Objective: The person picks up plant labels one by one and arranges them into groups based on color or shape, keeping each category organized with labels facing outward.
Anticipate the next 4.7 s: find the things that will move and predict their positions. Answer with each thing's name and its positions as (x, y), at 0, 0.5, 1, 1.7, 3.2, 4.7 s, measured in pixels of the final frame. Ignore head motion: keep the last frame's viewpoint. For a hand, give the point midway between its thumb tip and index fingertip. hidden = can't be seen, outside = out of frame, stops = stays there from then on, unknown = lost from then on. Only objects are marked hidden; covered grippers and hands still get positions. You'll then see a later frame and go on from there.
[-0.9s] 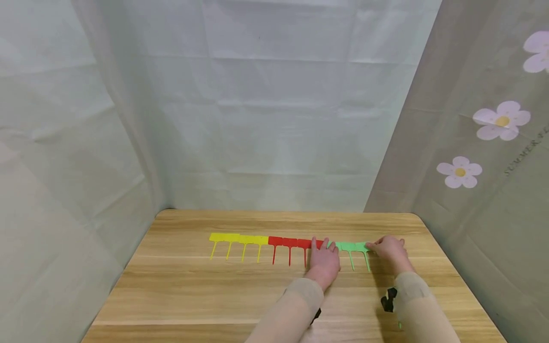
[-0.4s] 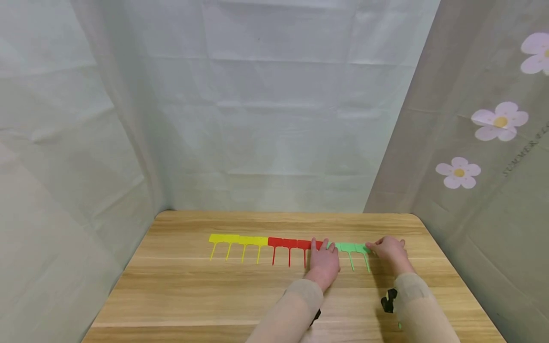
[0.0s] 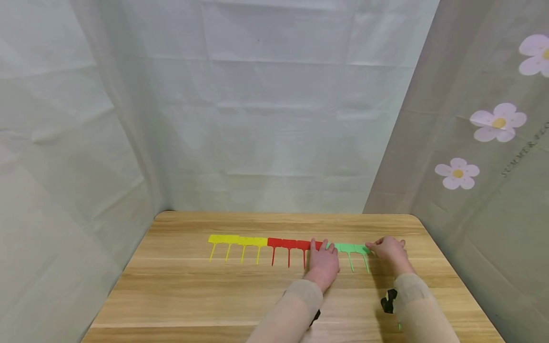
green T-shaped plant label: hidden (398, 300) (398, 300) (400, 301) (406, 287) hidden
right hand: (364, 248) (368, 248) (386, 269) (387, 301) (393, 294) (382, 254)

